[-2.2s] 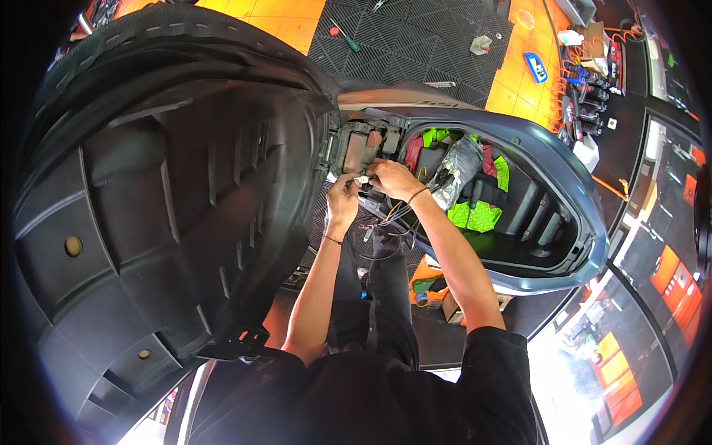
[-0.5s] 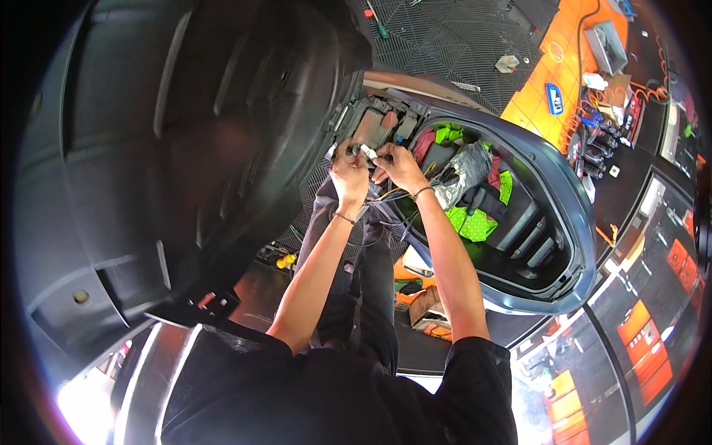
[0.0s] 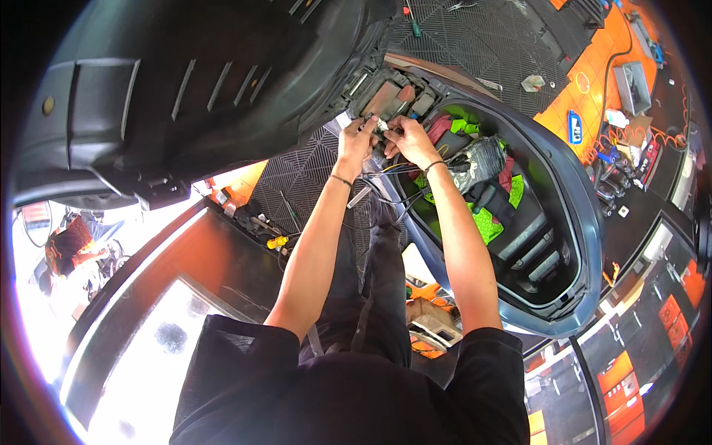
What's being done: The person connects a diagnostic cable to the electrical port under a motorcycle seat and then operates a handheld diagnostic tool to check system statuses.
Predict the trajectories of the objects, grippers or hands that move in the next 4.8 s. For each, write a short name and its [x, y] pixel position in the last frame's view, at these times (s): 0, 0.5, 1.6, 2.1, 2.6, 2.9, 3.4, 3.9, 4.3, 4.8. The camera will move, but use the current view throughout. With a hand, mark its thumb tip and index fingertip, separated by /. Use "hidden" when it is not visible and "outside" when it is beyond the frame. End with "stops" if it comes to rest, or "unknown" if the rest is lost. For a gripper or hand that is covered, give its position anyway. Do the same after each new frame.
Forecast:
left hand: [375, 118]/[372, 123] [375, 114]/[376, 124] [379, 113]/[381, 126] [375, 112]/[384, 118] [375, 110]/[381, 119] [376, 109]/[384, 119] [379, 110]/[386, 123] [381, 108]/[388, 116] [371, 129]/[368, 112] [376, 138]/[374, 121]

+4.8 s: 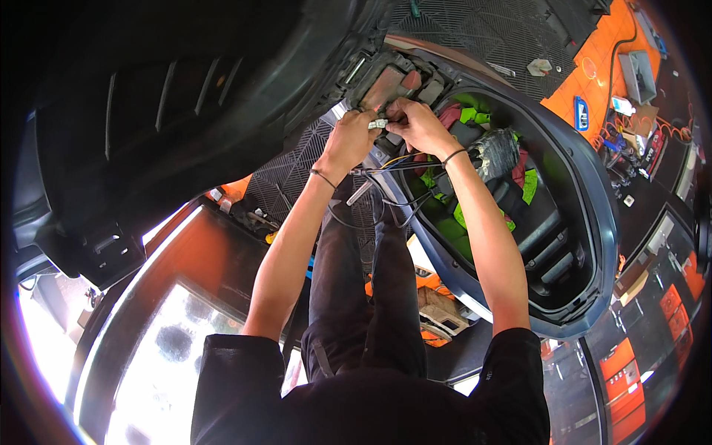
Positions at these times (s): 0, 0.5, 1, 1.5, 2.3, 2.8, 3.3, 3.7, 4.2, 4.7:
black diagnostic cable with white connectors: [376, 125] [377, 131] [376, 132] [375, 133] [375, 133] [376, 132] [376, 133] [363, 155] [344, 152] [409, 193]
left hand: [378, 130]/[375, 111] [381, 135]/[376, 133] [382, 137]/[377, 132] [382, 134]/[379, 127] [381, 135]/[379, 130] [382, 136]/[379, 128] [381, 138]/[377, 133] [376, 159]/[371, 148] [334, 155]/[339, 146] [400, 211]/[395, 197]
right hand: [389, 128]/[392, 118] [393, 132]/[390, 118] [393, 132]/[390, 122] [392, 131]/[388, 121] [392, 131]/[389, 122] [392, 131]/[386, 121] [391, 133]/[386, 122] [389, 131]/[381, 116] [421, 198]/[424, 183] [452, 176]/[467, 178]

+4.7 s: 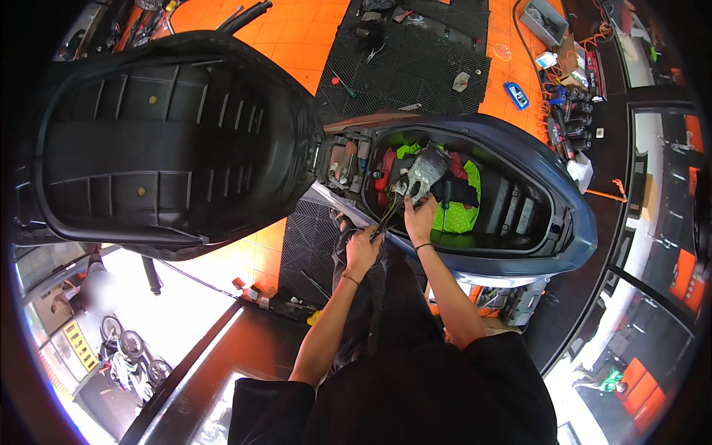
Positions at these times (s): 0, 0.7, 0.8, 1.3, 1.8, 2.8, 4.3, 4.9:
black diagnostic cable with white connectors: [384, 222] [381, 215] [381, 208] [445, 195] [411, 194] [367, 190] [353, 206] [353, 205]
left hand: [381, 236]/[376, 229] [371, 240]/[371, 230] [373, 240]/[372, 229] [340, 176]/[327, 170] [345, 199]/[343, 188] [352, 197]/[355, 186] [342, 196]/[344, 203] [343, 197]/[348, 202]
right hand: [408, 197]/[423, 194] [402, 223]/[382, 211] [404, 219]/[383, 206] [442, 207]/[431, 199] [405, 202]/[402, 194] [372, 199]/[374, 194] [355, 215]/[359, 203] [352, 213]/[358, 201]

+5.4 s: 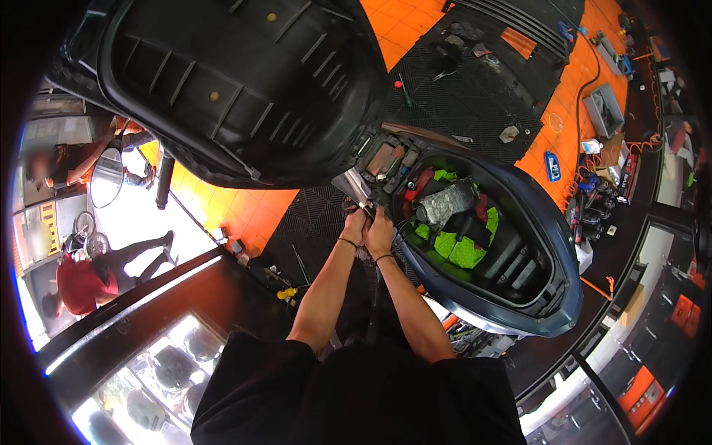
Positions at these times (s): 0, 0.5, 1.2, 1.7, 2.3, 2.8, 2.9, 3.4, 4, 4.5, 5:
plastic-wrapped handheld diagnostic tool: [447, 204] [447, 204] [447, 204] [447, 204] [447, 204] [447, 204] [447, 204] [447, 204] [449, 200] [436, 187] [230, 263]
black diagnostic cable with white connectors: [370, 210] [392, 203] [379, 195] [377, 186] [376, 185] [377, 184] [378, 183] [379, 182] [372, 207] [362, 213] [364, 190]
left hand: [365, 207]/[371, 212] [385, 182]/[382, 176] [375, 172]/[373, 184] [374, 178]/[373, 182] [373, 178]/[373, 180] [378, 178]/[374, 182] [378, 178]/[373, 182] [376, 175]/[371, 181] [365, 177]/[360, 174] [357, 233]/[355, 218] [242, 290]/[250, 272]
right hand: [368, 216]/[376, 213] [387, 212]/[391, 205] [379, 197]/[380, 203] [376, 190]/[380, 195] [373, 187]/[369, 193] [373, 187]/[372, 192] [376, 185]/[375, 190] [376, 183]/[375, 190] [430, 210]/[445, 221] [419, 206]/[420, 204] [282, 268]/[286, 219]

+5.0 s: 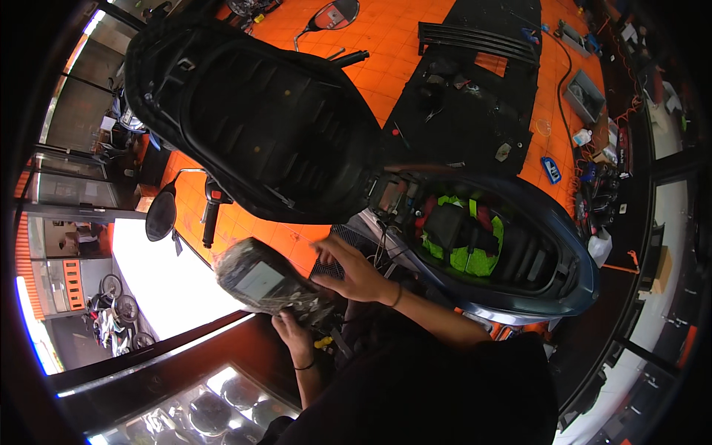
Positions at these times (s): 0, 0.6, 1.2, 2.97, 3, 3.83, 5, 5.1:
plastic-wrapped handheld diagnostic tool: [270, 285] [231, 247] [238, 218] [234, 211] [232, 211] [235, 212] [296, 172] [300, 170]
black hinged motorcycle seat: [254, 122] [310, 91] [445, 227] [380, 192] stops
left hand: [281, 308]/[287, 297] [230, 272]/[241, 264] [229, 243]/[235, 229] [233, 229]/[232, 222] [232, 230]/[230, 222] [236, 231]/[233, 223] [274, 194]/[287, 190] [268, 191]/[282, 185]
right hand: [314, 279]/[314, 240] [301, 221]/[314, 195] [493, 279]/[497, 277] [315, 133]/[311, 126] [314, 133]/[311, 127] [314, 127]/[314, 124] [317, 188]/[303, 186] [321, 185]/[306, 182]

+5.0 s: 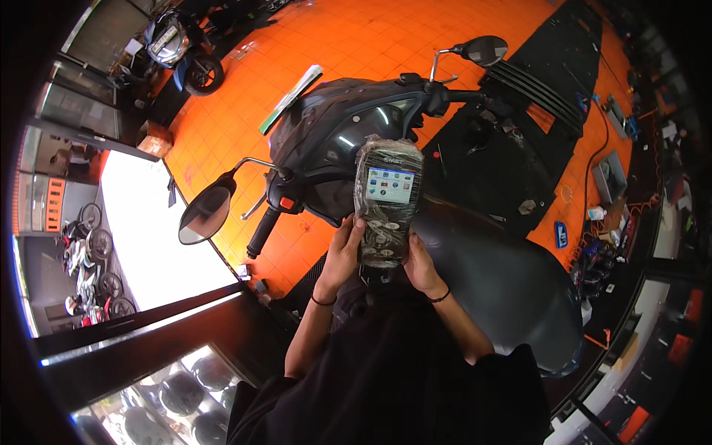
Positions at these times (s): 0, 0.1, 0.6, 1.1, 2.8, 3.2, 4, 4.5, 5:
plastic-wrapped handheld diagnostic tool: [387, 202] [394, 202] [402, 194] [395, 199] [398, 213] [402, 209] [401, 209] [409, 210] [420, 213]
left hand: [360, 221]/[369, 217] [357, 218]/[366, 210] [369, 227]/[369, 224] [340, 226]/[338, 216] [378, 265]/[378, 255] [380, 262]/[381, 240] [380, 261]/[377, 230] [385, 264]/[381, 232] [394, 260]/[390, 229]
right hand: [413, 233]/[390, 219] [419, 232]/[396, 217] [407, 236]/[404, 209] [400, 254]/[402, 216] [405, 253]/[402, 230] [407, 249]/[405, 228] [406, 248]/[405, 225] [411, 258]/[412, 230] unknown

